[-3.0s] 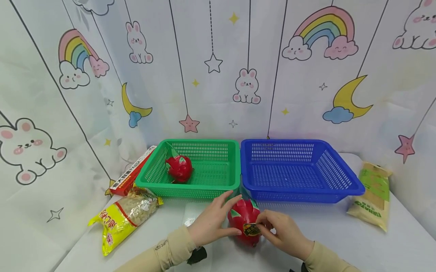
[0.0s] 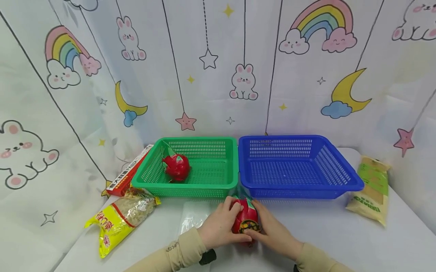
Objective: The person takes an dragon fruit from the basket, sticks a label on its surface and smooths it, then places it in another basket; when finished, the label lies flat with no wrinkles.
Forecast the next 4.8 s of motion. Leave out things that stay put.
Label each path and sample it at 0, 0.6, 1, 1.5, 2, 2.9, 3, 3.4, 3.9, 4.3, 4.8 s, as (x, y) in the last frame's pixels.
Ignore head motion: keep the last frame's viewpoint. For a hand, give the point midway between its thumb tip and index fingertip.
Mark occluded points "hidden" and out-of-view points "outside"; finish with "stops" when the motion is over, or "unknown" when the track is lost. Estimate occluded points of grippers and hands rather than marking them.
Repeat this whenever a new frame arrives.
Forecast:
left hand: (248, 226) (248, 227) (249, 226) (246, 222) (246, 222) (244, 224) (244, 224) (242, 222) (242, 218) (245, 228) (243, 223)

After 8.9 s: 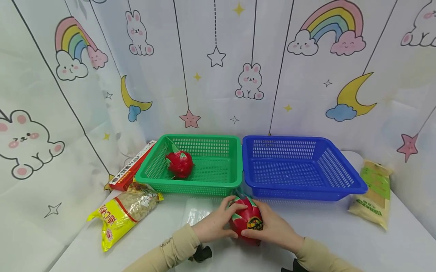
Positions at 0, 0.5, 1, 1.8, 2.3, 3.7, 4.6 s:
red dragon fruit: (247, 220) (247, 219) (250, 219) (264, 223) (274, 215) (280, 164) (270, 159)
round black and gold label: (255, 225) (255, 224) (259, 224) (282, 230) (294, 223) (291, 168) (274, 156)
left hand: (244, 222) (245, 222) (248, 223) (236, 218) (245, 208) (257, 187) (257, 187)
right hand: (248, 216) (247, 216) (249, 218) (268, 226) (277, 216) (282, 164) (269, 159)

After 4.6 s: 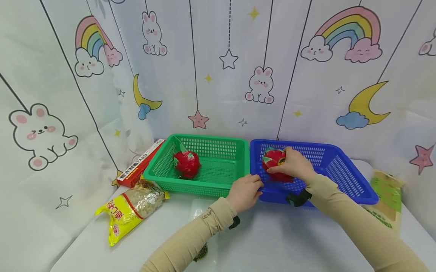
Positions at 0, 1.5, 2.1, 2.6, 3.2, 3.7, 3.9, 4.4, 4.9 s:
red dragon fruit: (278, 164) (274, 171) (272, 172) (272, 173) (271, 174) (273, 175) (274, 175) (276, 176) (280, 178)
right hand: (277, 164) (271, 170) (269, 172) (269, 175) (269, 176) (271, 179) (272, 179) (273, 175) (275, 168)

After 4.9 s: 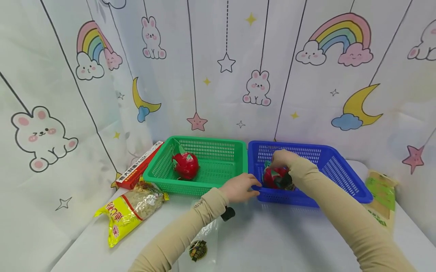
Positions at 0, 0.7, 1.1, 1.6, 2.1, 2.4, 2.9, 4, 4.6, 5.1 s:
left hand: (262, 192) (241, 179) (232, 180) (229, 183) (224, 188) (220, 190) (217, 185) (217, 161) (198, 151) (196, 149)
right hand: (273, 168) (267, 168) (266, 174) (261, 186) (251, 197) (244, 196) (235, 190) stops

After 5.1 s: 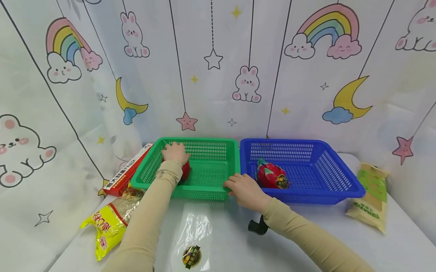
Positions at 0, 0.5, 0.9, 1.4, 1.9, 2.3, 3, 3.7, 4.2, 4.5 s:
red dragon fruit: (181, 168) (181, 168) (179, 166) (182, 166) (187, 163) (191, 163) (195, 167) (200, 170) (202, 176) (206, 183)
left hand: (186, 151) (192, 161) (190, 166) (192, 166) (198, 159) (201, 158) (207, 160) (214, 164) (217, 169) (222, 178)

